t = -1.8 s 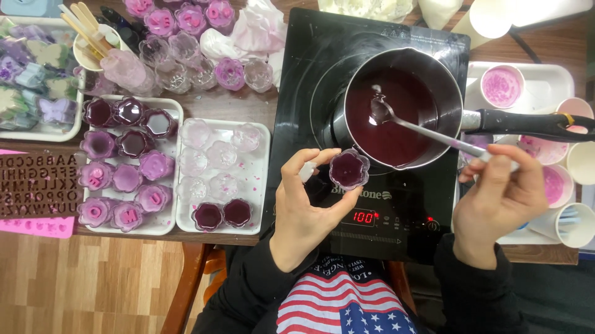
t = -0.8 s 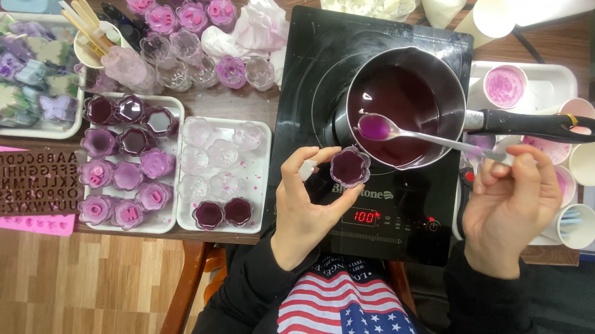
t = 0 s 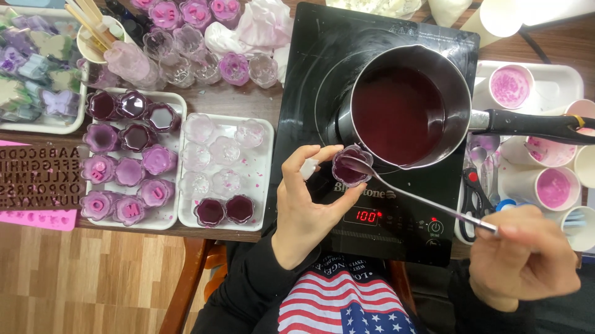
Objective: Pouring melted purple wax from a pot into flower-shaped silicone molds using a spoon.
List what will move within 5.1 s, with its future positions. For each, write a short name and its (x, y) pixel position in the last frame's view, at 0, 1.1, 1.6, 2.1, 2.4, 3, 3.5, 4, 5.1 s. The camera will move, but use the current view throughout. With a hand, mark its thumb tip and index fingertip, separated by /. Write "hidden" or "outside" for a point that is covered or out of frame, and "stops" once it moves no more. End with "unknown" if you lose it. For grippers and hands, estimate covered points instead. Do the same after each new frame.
long metal spoon: (420, 199) (425, 138) (441, 128) (446, 150) (432, 174) (448, 172) (456, 132) (428, 139) (434, 166)
right hand: (515, 226)/(508, 219) (493, 141)/(481, 143) (528, 148)/(514, 153) (543, 168)/(527, 172) (520, 181)/(504, 180) (541, 185)/(530, 189) (534, 146)/(517, 148) (491, 137)/(479, 141) (528, 168)/(512, 170)

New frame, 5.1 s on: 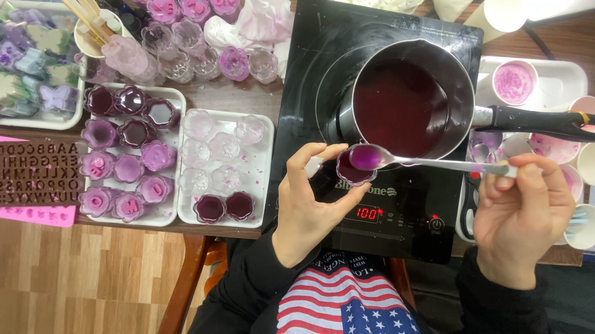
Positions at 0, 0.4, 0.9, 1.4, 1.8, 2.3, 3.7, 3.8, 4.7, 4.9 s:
long metal spoon: (435, 164) (439, 185) (470, 130) (441, 131) (429, 125) (450, 126) (464, 129) (450, 131) (438, 119) (448, 126)
right hand: (530, 166)/(514, 168) (534, 208)/(520, 203) (569, 152)/(549, 156) (496, 137)/(485, 137) (502, 137)/(490, 136) (546, 141)/(530, 144) (541, 149)/(529, 151) (516, 147)/(506, 147) (521, 142)/(509, 146) (535, 147)/(519, 152)

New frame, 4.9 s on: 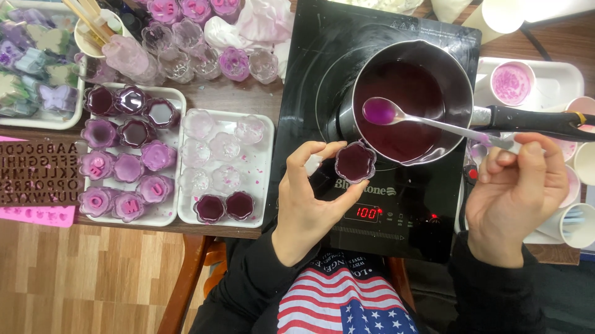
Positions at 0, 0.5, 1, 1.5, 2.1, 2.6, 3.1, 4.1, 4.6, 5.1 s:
long metal spoon: (446, 127) (438, 166) (441, 192) (442, 191) (446, 135) (439, 126) (443, 157) (473, 153) (453, 121) (426, 123)
clear flower-shaped mold: (355, 162) (356, 165) (357, 163) (357, 164) (355, 162) (355, 162) (354, 164) (359, 163) (357, 168) (333, 171)
left hand: (364, 180)/(321, 141) (364, 183)/(319, 143) (364, 183)/(319, 143) (364, 184)/(318, 145) (362, 182)/(317, 143) (362, 183)/(318, 143) (363, 183)/(317, 142) (367, 183)/(322, 143) (365, 186)/(317, 148) (343, 190)/(292, 154)
right hand: (533, 148)/(517, 153) (529, 174)/(515, 174) (547, 222)/(537, 214) (555, 223)/(544, 214) (519, 144)/(508, 146) (520, 141)/(509, 145) (539, 162)/(523, 163) (590, 175)/(567, 182) (508, 144)/(503, 144) (462, 149)/(477, 144)

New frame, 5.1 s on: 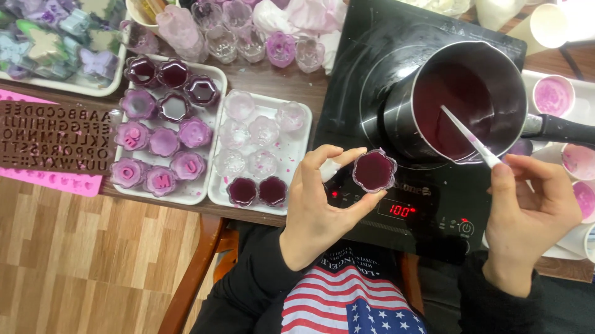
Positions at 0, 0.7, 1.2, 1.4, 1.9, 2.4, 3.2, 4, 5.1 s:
long metal spoon: (467, 133) (474, 115) stops
clear flower-shaped mold: (375, 171) (331, 162) (309, 151) (307, 147) (314, 145) (318, 143) (318, 148) hidden hidden
clear flower-shaped mold: (262, 164) (262, 164) (262, 164) (262, 164) (262, 164) (268, 159) (277, 150) (279, 158) (282, 152)
left hand: (379, 190)/(337, 149) (346, 178)/(301, 148) (331, 167)/(288, 146) (328, 164)/(286, 144) (327, 168)/(300, 143) (318, 183)/(302, 141) (282, 161)/(283, 138) (278, 173)/(280, 148) (297, 176)/(288, 135)
right hand: (498, 162)/(514, 159) (366, 190)/(382, 141) (314, 176)/(324, 124) (312, 170)/(319, 117) (318, 165)/(322, 111) (322, 160)/(326, 109) (320, 165)/(325, 123) (323, 169)/(296, 146) (320, 173)/(301, 136)

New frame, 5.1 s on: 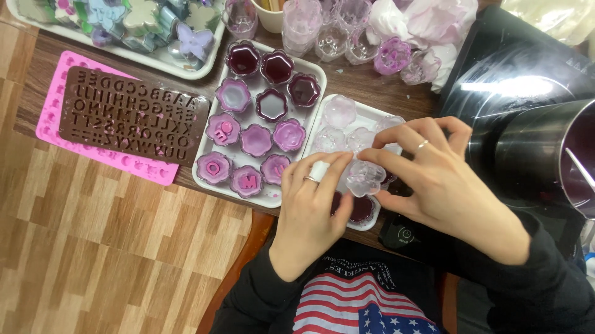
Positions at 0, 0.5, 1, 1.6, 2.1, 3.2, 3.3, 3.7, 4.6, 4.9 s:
long metal spoon: (583, 171) (583, 171) (583, 171) (545, 160) (569, 164) (533, 169) (536, 171) (543, 195) (532, 261) (552, 263)
clear flower-shaped mold: (363, 177) (430, 194) (465, 202) (459, 207) (466, 206) (473, 196) (472, 196) (472, 196) (478, 198) (480, 199)
left hand: (347, 194)/(349, 153) (419, 211)/(405, 164) (451, 218)/(440, 173) (448, 227)/(435, 183) (454, 225)/(444, 180) (456, 216)/(450, 168) (453, 215)/(449, 169) (453, 218)/(448, 170) (458, 208)/(454, 175) (456, 207)/(457, 178)
right hand: (374, 194)/(362, 156) (428, 217)/(433, 165) (488, 219)/(511, 187) (517, 194)/(531, 180) (582, 182)/(583, 170) (587, 191)/(582, 193) outside/(589, 198) outside (528, 313)/(558, 316) (526, 315)/(561, 314)

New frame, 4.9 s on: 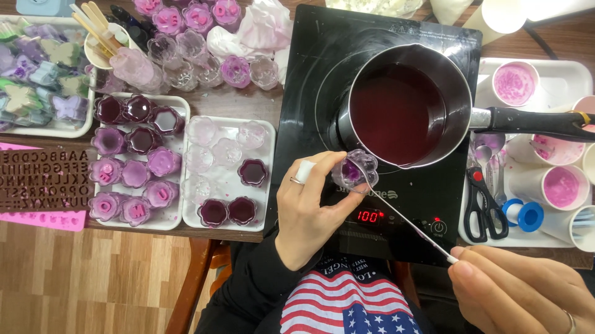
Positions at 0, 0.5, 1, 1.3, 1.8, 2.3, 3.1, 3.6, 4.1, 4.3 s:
long metal spoon: (404, 216) (429, 222) (481, 153) (468, 123) (432, 134) (427, 124) (434, 170) (427, 210) (418, 204) (426, 210)
right hand: (447, 273)/(463, 265) (497, 279)/(520, 269) outside/(578, 203) (550, 153)/(546, 147) (487, 131)/(491, 135) (504, 135)/(499, 144) (531, 170)/(528, 179) (514, 238)/(529, 235) (502, 237)/(510, 232) (517, 245)/(524, 239)

